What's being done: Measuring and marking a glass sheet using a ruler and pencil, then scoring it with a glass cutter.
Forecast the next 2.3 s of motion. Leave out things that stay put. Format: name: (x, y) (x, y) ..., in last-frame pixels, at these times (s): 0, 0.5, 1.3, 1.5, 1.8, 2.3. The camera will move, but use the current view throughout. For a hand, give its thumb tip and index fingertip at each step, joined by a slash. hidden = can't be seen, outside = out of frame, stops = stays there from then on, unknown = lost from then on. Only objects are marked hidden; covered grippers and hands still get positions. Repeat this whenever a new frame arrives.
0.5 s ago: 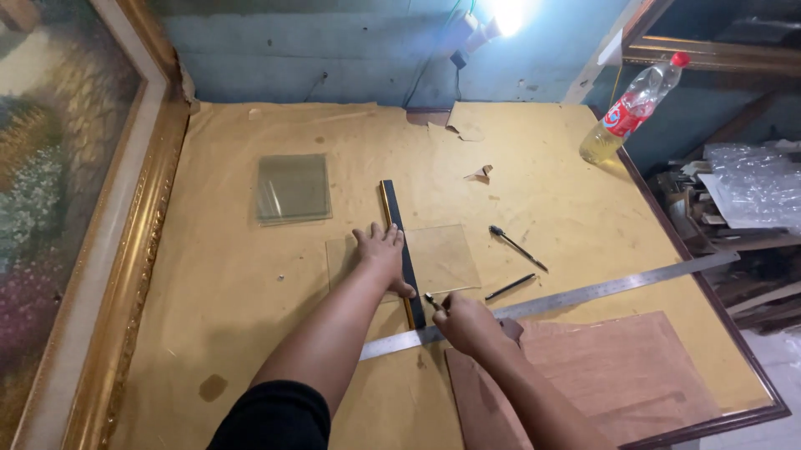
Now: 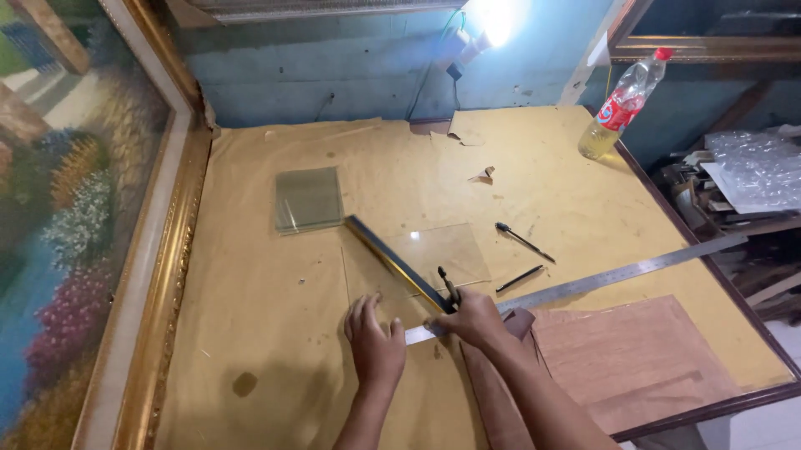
black and gold T-square straightedge: (403, 267) (413, 340) stops
metal glass cutter: (451, 289) (479, 302) (449, 293) stops
left hand: (394, 322)/(380, 297) (413, 322)/(394, 300) (370, 284)/(336, 293) (355, 279)/(342, 292) (357, 283)/(348, 281) (350, 279)/(339, 276)
right hand: (427, 322)/(450, 313) (482, 326)/(482, 319) (474, 259)/(478, 255) (486, 252)/(482, 247) (490, 258)/(484, 247) (479, 255)/(474, 244)

